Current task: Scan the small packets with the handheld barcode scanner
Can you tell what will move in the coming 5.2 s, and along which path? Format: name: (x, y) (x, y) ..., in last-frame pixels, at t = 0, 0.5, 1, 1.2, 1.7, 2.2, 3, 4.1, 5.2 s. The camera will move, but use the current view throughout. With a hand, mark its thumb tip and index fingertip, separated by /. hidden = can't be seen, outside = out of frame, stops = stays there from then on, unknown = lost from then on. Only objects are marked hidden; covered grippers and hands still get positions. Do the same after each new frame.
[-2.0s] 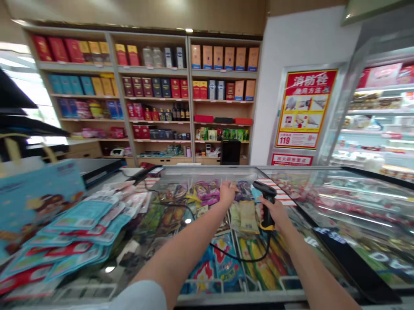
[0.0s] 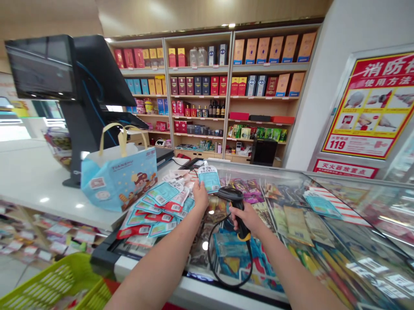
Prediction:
black and yellow barcode scanner: (234, 204) (235, 205) (243, 200) (280, 199) (346, 203) (333, 206) (237, 195) (233, 201) (232, 205)
light blue spouted pouch: (208, 178) (209, 178) (215, 181) (246, 182) (293, 190) (299, 199) stops
light blue spouted pouch: (163, 193) (163, 193) (163, 193) (163, 193) (163, 193) (163, 193) hidden (194, 176) hidden
left hand: (203, 180)/(203, 178) (202, 179)/(203, 178) (210, 179)/(211, 182) (239, 180)/(239, 181) (286, 186)/(285, 184) (283, 194)/(278, 186) (173, 194)/(166, 182) (189, 174)/(188, 173) unknown
right hand: (227, 208)/(233, 213) (227, 209)/(233, 215) (236, 203)/(239, 205) (271, 201)/(275, 204) (332, 200)/(332, 203) (319, 205)/(322, 209) (228, 199)/(233, 202) (225, 204)/(229, 207) (224, 212)/(230, 218)

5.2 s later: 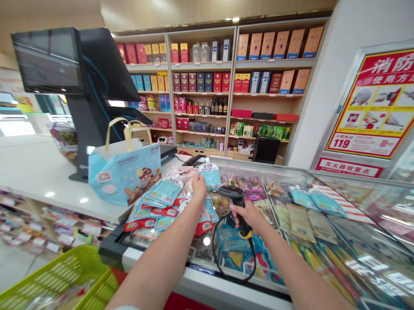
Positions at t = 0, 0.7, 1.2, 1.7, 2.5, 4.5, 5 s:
black and yellow barcode scanner: (236, 201) (292, 193) (340, 195) (313, 198) (251, 193) (251, 200) (316, 192)
light blue spouted pouch: hidden (263, 178) (313, 191) (305, 196) (305, 196) (305, 196) hidden
red and white spouted pouch: (202, 221) (202, 221) (202, 221) (202, 221) (200, 229) (223, 181) (271, 186)
right hand: (228, 207)/(234, 213) (284, 193)/(286, 196) (327, 194)/(327, 198) (303, 197)/(306, 203) (243, 197)/(248, 201) (244, 204)/(250, 211) (305, 193)/(308, 195)

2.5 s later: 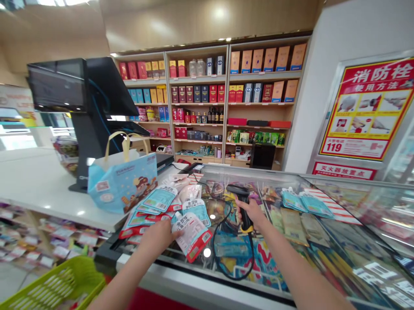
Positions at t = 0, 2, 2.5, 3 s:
black and yellow barcode scanner: (241, 198) (242, 205) (302, 195) (336, 194)
red and white spouted pouch: (192, 234) (216, 188) (263, 191) (309, 195)
left hand: (178, 231)/(169, 232) (207, 181)/(207, 184) unknown
right hand: (233, 202)/(239, 206) (235, 209)/(241, 216) (291, 196)/(296, 199) (324, 192)/(329, 198)

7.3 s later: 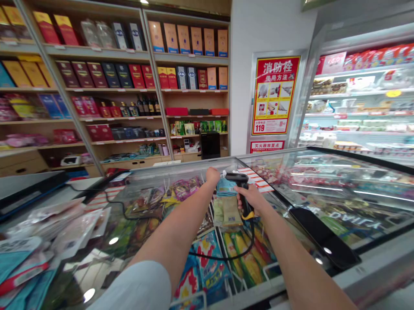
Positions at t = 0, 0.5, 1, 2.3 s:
black and yellow barcode scanner: (241, 185) (209, 199) (149, 225) (152, 230)
light blue spouted pouch: (14, 257) (14, 257) (31, 261) (139, 203)
left hand: (217, 174)/(218, 171) (156, 195)/(156, 195) (5, 284)/outside (114, 214)/(118, 214)
right hand: (232, 188)/(239, 194) (200, 203)/(207, 208) (140, 232)/(145, 240) (142, 241)/(151, 248)

